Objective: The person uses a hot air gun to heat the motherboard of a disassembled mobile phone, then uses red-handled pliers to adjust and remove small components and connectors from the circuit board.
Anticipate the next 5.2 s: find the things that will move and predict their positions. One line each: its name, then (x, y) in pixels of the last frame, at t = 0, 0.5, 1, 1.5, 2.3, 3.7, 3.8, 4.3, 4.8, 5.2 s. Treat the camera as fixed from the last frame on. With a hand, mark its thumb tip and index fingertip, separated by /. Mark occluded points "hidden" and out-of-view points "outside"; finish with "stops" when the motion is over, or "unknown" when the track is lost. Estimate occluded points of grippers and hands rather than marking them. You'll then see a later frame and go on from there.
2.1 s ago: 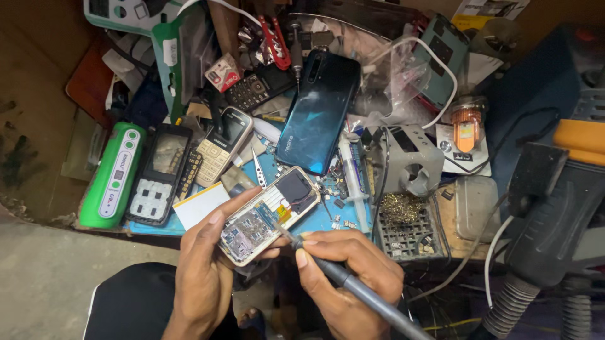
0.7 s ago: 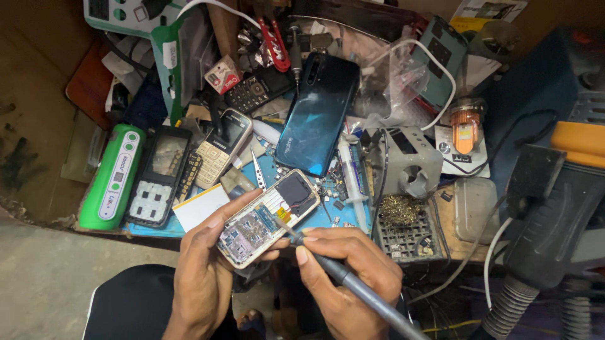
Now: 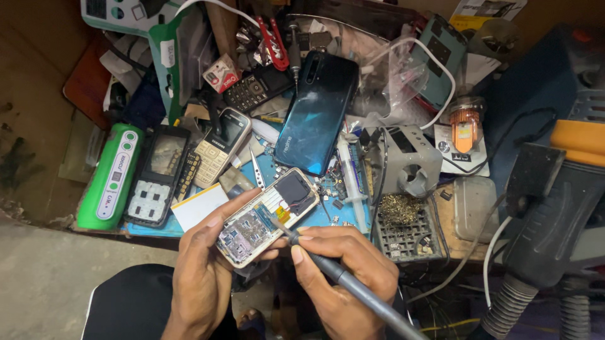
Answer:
right hand: (297, 250)/(304, 240) (295, 250)/(305, 239) (295, 246)/(303, 238) (295, 245)/(302, 234) (296, 247)/(303, 238) (301, 252)/(310, 242) (299, 254)/(308, 245) (302, 255)/(314, 249) (307, 252)/(316, 244) (308, 252)/(318, 244)

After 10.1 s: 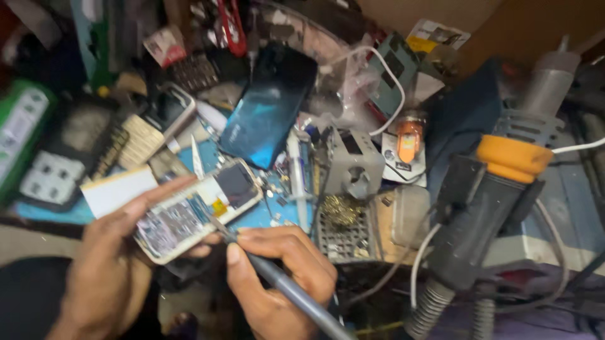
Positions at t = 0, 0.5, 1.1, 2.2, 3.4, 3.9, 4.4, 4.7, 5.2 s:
gray soldering iron: (277, 280) (278, 282) (282, 279) (295, 280) (291, 282) (285, 285) stops

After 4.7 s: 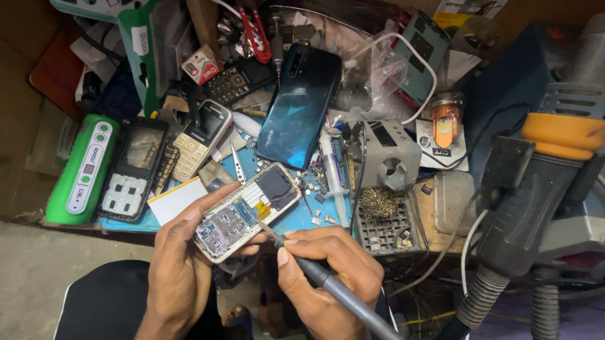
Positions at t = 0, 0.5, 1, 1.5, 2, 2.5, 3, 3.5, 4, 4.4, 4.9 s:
gray soldering iron: (331, 283) (329, 286) (332, 283) (330, 274) (324, 264) (322, 261) (325, 261) (332, 260) (331, 261) (327, 259) (323, 256)
right hand: (281, 251)/(293, 244) (277, 253)/(289, 246) (280, 250)/(292, 243) (284, 245)/(296, 239) (285, 241)/(296, 234) (282, 239)/(294, 233) (288, 241)/(298, 236) (289, 240)/(302, 234) (289, 239)/(299, 234) stops

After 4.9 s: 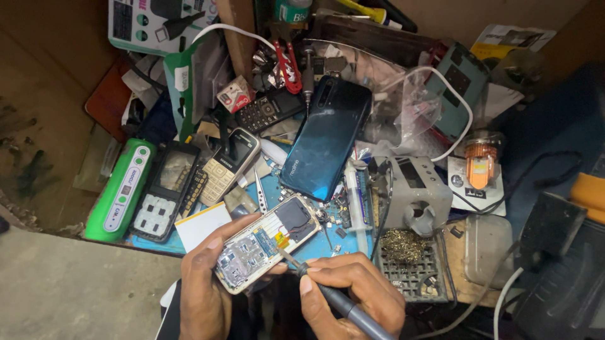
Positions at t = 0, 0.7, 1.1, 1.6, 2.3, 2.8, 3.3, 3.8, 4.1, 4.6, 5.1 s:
gray soldering iron: (340, 303) (331, 300) (333, 300) (328, 304) (332, 306) (324, 308) (328, 305) (329, 301) (326, 303) (329, 307) (332, 306)
right hand: (305, 277)/(316, 272) (307, 277)/(316, 277) (308, 280)/(317, 282) (304, 285)/(313, 284) (301, 286)/(314, 283) (295, 291)/(307, 285) (291, 280)/(301, 277) (294, 277)/(303, 272) (291, 281)/(303, 276) (295, 285)/(306, 282) (298, 286)/(310, 283)

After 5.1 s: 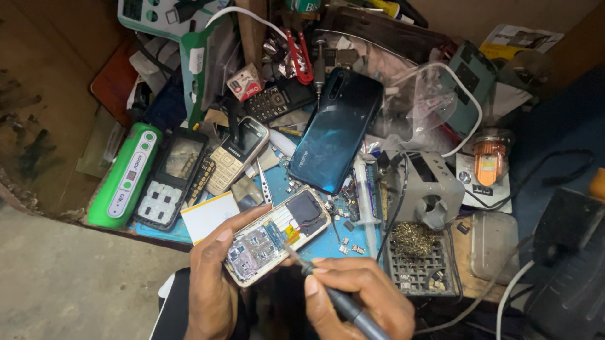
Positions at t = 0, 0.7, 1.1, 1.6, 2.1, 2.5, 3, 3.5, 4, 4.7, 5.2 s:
opened white phone with exposed circuit board: (276, 236) (277, 237) (278, 239) (279, 238) (279, 238) (286, 261) (291, 273) (269, 259) (217, 246) (204, 243) (204, 242)
gray soldering iron: (341, 298) (349, 304) (442, 306) (508, 313) (502, 298) (483, 289) (474, 279) stops
silver perforated tweezers: (265, 187) (265, 187) (265, 187) (265, 187) (265, 187) (265, 187) (265, 187) (265, 187) (265, 187) (278, 207) (280, 206)
left hand: (223, 229)/(266, 209) (223, 230)/(266, 210) (223, 232)/(262, 212) (225, 234)/(263, 211) (225, 234)/(263, 213) (231, 251)/(271, 234) (235, 264)/(277, 243) (208, 263)/(252, 230) (164, 254)/(199, 215) (148, 264)/(183, 222) (148, 260)/(184, 220)
right hand: (311, 277)/(322, 274) (318, 280)/(330, 277) (408, 287)/(426, 279) (459, 272)/(470, 256) (439, 227)/(452, 209) (421, 225)/(465, 202) (418, 276)/(487, 239) (385, 337)/(373, 315) (323, 270)/(310, 254) (297, 245)/(299, 222) (286, 225)/(294, 202)

